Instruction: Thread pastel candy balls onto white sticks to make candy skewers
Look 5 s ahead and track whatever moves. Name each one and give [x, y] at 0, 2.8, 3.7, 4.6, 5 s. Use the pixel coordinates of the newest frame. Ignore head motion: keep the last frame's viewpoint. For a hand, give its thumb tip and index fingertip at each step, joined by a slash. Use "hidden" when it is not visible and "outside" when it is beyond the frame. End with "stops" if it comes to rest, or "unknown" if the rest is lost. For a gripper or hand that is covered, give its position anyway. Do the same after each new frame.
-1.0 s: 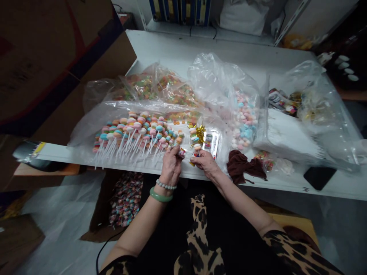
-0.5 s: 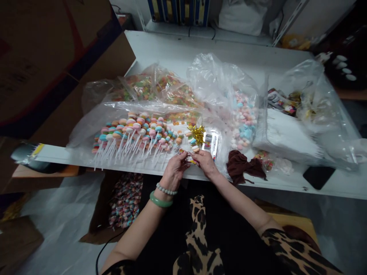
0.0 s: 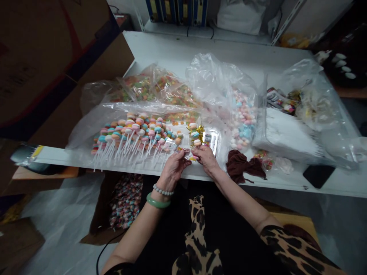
pastel candy skewer: [195, 136] [213, 153] [188, 153] stops
clear printed candy wrapper: [190, 156] [210, 150] [182, 153] [181, 152] [185, 152]
left hand: [186, 149]/[186, 151] [217, 149]/[214, 154] [180, 144]/[182, 149] [183, 146]/[187, 151] [190, 150]/[193, 154]
right hand: [191, 149]/[194, 152] [217, 168]/[218, 170] [198, 158]/[195, 160] [196, 158]/[196, 158] [198, 156]/[197, 159]

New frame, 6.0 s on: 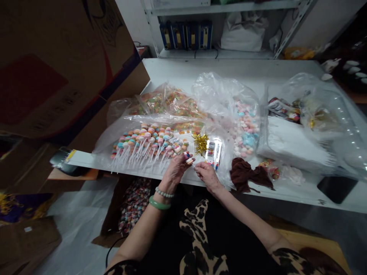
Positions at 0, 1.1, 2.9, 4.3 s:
pastel candy skewer: [188, 158] [187, 160] [200, 158] [194, 158]
right hand: [195, 168]/[195, 170] [195, 168]/[197, 171] [203, 167]/[202, 171] [197, 162]/[199, 169]

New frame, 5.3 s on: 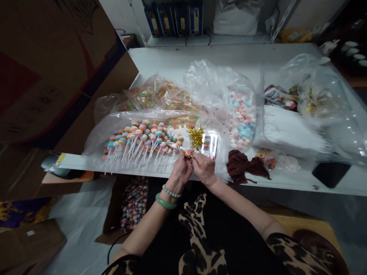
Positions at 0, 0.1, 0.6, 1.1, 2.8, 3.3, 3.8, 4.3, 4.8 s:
pastel candy skewer: [188, 154] [188, 153] [189, 154] [184, 152] hidden hidden hidden [185, 162] [174, 153]
clear printed candy wrapper: [187, 154] [187, 153] [188, 154] [184, 152] hidden hidden hidden [185, 162] [174, 153]

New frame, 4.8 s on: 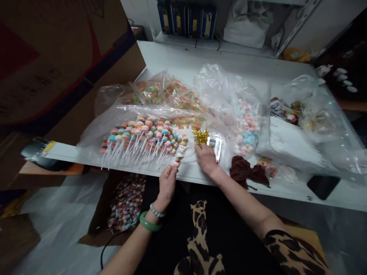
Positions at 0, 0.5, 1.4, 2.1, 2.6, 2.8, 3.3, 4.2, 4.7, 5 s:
pastel candy skewer: [180, 154] [181, 151] [192, 153] [186, 154] [196, 155] [202, 171] [182, 160] [169, 180] hidden hidden
clear printed candy wrapper: [180, 154] [181, 151] [192, 153] [186, 154] [196, 155] [202, 171] [182, 160] [169, 180] hidden hidden
gold twist tie: hidden [206, 145] [194, 160] [187, 162] [190, 165] [191, 179] hidden hidden hidden hidden
pastel candy skewer: hidden hidden [183, 145] [183, 145] [183, 145] [183, 145] [183, 145] [183, 145] [185, 146] [200, 154]
left hand: [177, 168]/[176, 174] [181, 165]/[179, 169] [194, 159]/[192, 164] [187, 159]/[184, 165] [191, 164]/[186, 171] [194, 177]/[191, 183] [180, 166]/[185, 167] [158, 190]/[162, 179] [174, 158]/[176, 159] [185, 136]/[185, 136]
right hand: [199, 153]/[195, 153] [209, 141]/[211, 140] [197, 159]/[198, 162] [191, 164]/[192, 166] [190, 169]/[193, 169] [192, 180]/[190, 175] [188, 165]/[187, 171] [177, 176]/[178, 179] [193, 165]/[189, 158] [203, 166]/[200, 161]

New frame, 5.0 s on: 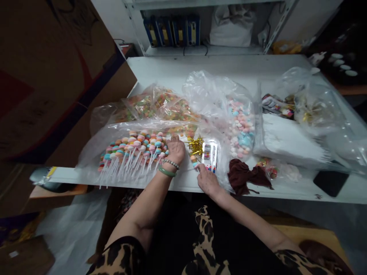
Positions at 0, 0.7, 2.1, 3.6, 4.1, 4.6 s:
pastel candy skewer: [194, 162] [194, 165] [177, 175] [256, 164] [247, 166] [257, 160]
left hand: [179, 144]/[180, 145] [187, 156]/[185, 155] [174, 164]/[175, 165] unknown
right hand: [200, 174]/[197, 168] [203, 177]/[200, 180] [187, 186]/[186, 186] [250, 178]/[246, 173] [245, 172]/[242, 173] [242, 173]/[241, 170]

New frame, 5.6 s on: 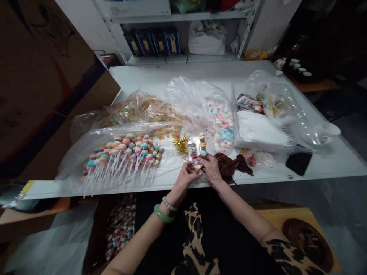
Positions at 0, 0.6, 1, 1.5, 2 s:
pastel candy skewer: [202, 144] [190, 161] [197, 148] [192, 163] [184, 169]
clear printed candy wrapper: [194, 155] [178, 172] [176, 181] [181, 179] hidden
left hand: [201, 171]/[195, 166] [187, 175]/[185, 172] [181, 176]/[178, 175] [179, 178]/[178, 177] [189, 180]/[189, 171]
right hand: [197, 159]/[198, 158] [188, 180]/[190, 175] [197, 155]/[201, 158] [186, 175]/[185, 173] [180, 186]/[181, 178]

